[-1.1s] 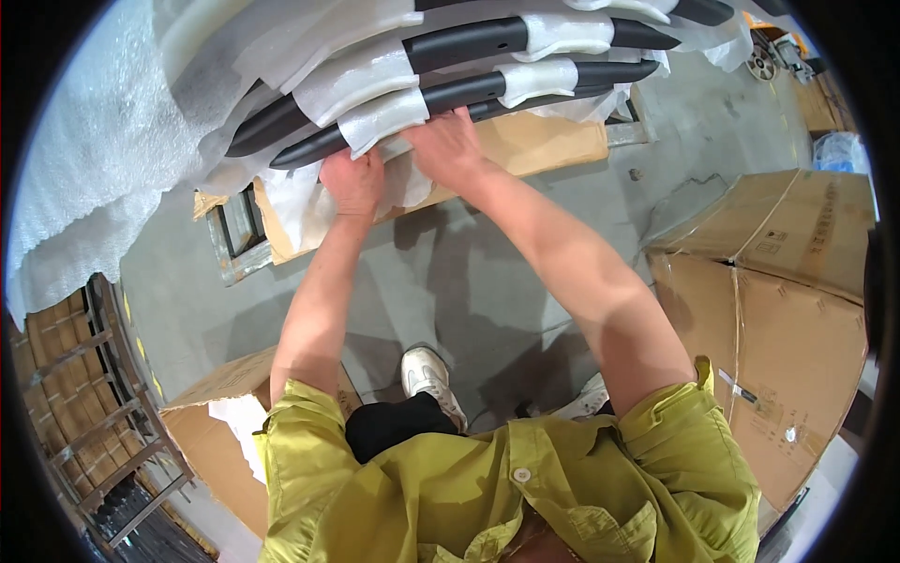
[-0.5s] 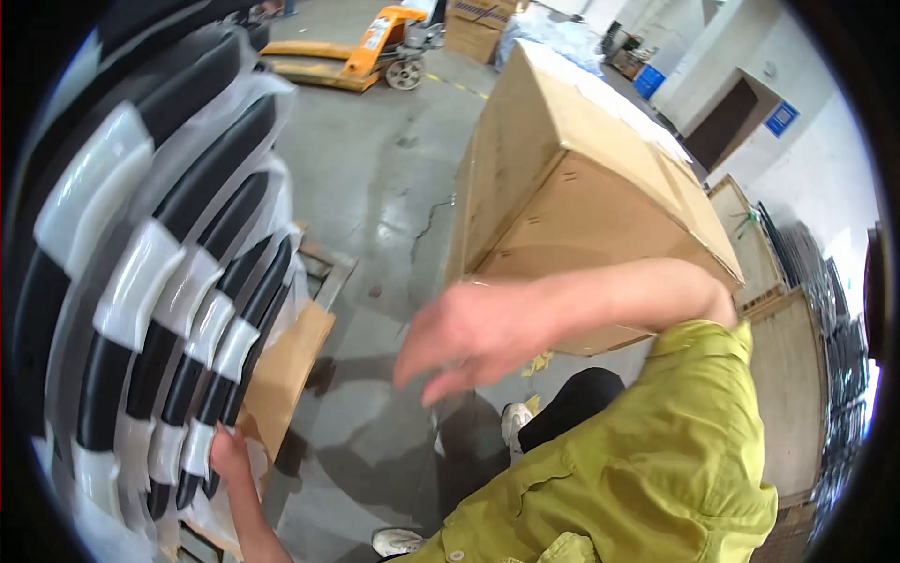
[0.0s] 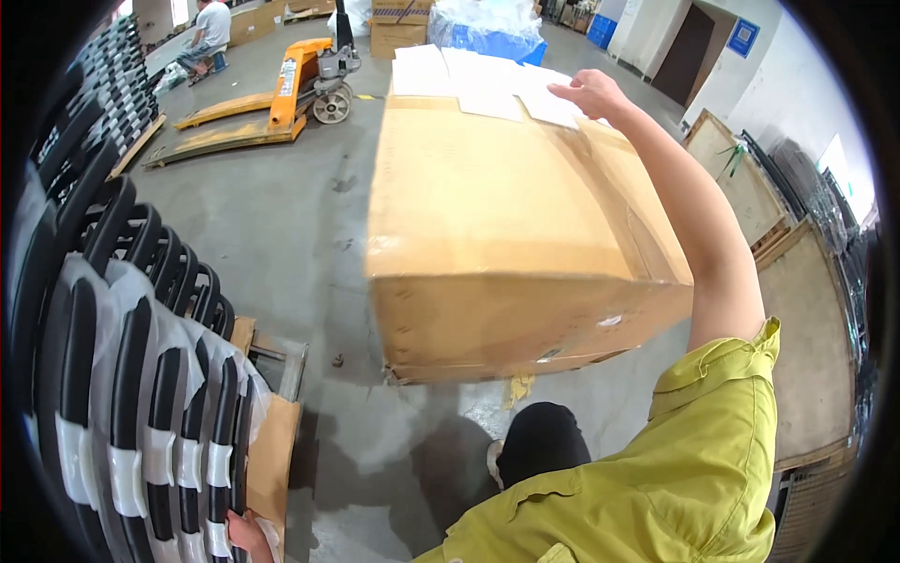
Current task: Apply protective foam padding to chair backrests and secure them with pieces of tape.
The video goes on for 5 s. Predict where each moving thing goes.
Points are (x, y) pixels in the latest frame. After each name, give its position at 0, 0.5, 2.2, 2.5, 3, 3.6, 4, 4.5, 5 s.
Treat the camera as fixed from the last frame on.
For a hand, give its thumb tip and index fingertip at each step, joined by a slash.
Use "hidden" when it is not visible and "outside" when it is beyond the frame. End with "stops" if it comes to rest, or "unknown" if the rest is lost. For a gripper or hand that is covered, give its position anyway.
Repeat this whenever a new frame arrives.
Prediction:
white foam pad with tape: (548, 101) (558, 66) (265, 457) (258, 460) (245, 452) (240, 453) (236, 451) (241, 449) (241, 457)
left hand: (249, 516)/(231, 514) (256, 520)/(231, 510) (238, 457)/(224, 448) (233, 452)/(220, 451) (245, 472)/(240, 468) (245, 467)/(229, 456) (244, 461)/(229, 452) (232, 456)/(230, 458) (236, 461)/(232, 459)
right hand: (549, 89)/(574, 96) (578, 71)/(582, 55) (263, 446)/(250, 437) (274, 475)/(271, 472) (254, 460)/(260, 463) (251, 464)/(258, 472) (245, 447)/(245, 455) (247, 433)/(229, 425) (262, 449)/(245, 446)

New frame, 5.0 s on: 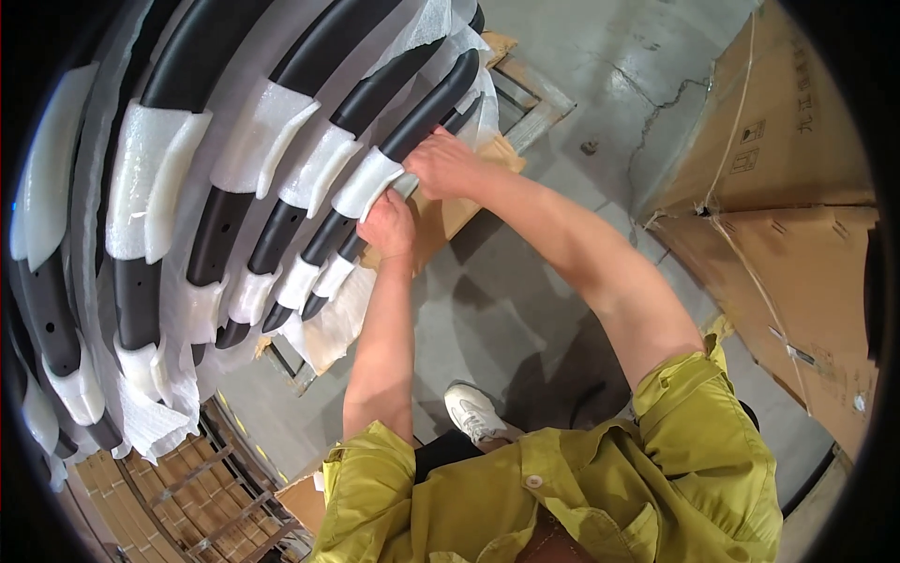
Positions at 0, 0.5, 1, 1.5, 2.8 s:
large cardboard box: (773, 228) (773, 228) (773, 228) (773, 228) (752, 38)
left hand: (390, 187)/(385, 182) (388, 199)/(383, 187) (407, 207)/(388, 208) unknown
right hand: (439, 187)/(415, 173) (459, 165)/(438, 135) (574, 477)/(554, 450) unknown

